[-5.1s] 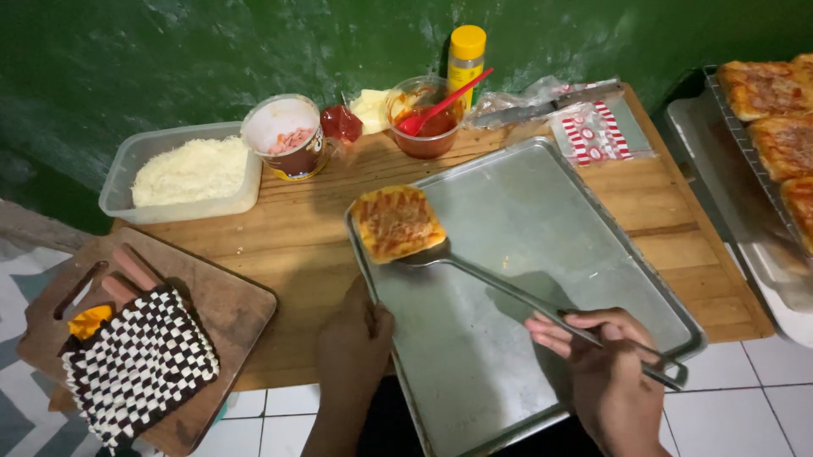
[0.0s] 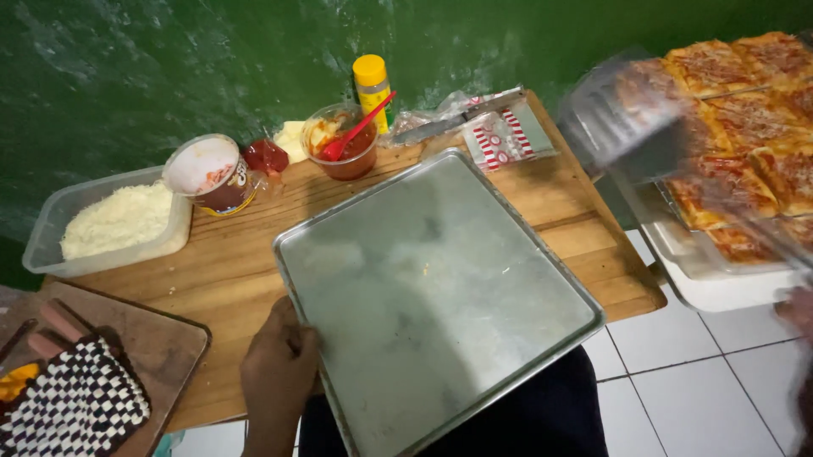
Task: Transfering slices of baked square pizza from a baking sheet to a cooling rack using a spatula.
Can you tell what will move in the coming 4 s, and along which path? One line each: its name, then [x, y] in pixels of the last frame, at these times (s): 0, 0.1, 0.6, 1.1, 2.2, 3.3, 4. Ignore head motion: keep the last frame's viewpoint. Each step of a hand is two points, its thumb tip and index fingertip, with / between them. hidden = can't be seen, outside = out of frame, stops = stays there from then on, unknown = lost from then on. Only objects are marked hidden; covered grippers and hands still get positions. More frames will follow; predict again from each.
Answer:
slotted spatula with metal handle: hidden [596, 242] [494, 282] [442, 271] [248, 341] [77, 278] [121, 237]
left hand: [311, 331]/[294, 298] [311, 332]/[294, 301] [311, 333]/[292, 318] [327, 362]/[326, 359] [308, 401]/[327, 379] [65, 326]/[98, 315] [126, 272]/[149, 281]

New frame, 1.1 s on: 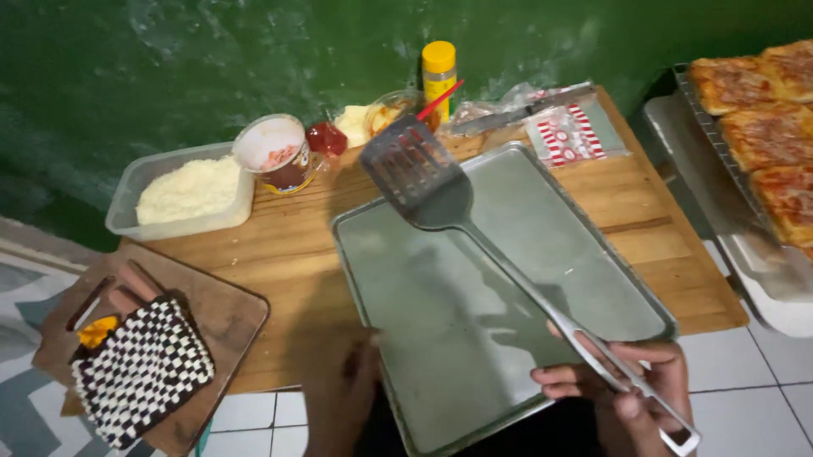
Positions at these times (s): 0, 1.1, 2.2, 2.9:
slotted spatula with metal handle: [498, 260] [299, 313] [148, 240] [185, 206]
left hand: [375, 340]/[372, 337] [357, 375]/[374, 357] [137, 284]/[164, 276] [188, 239]/[207, 250]
right hand: [619, 389]/[619, 344] [439, 397]/[424, 405] [670, 312]/[683, 317] [674, 324]/[670, 323]

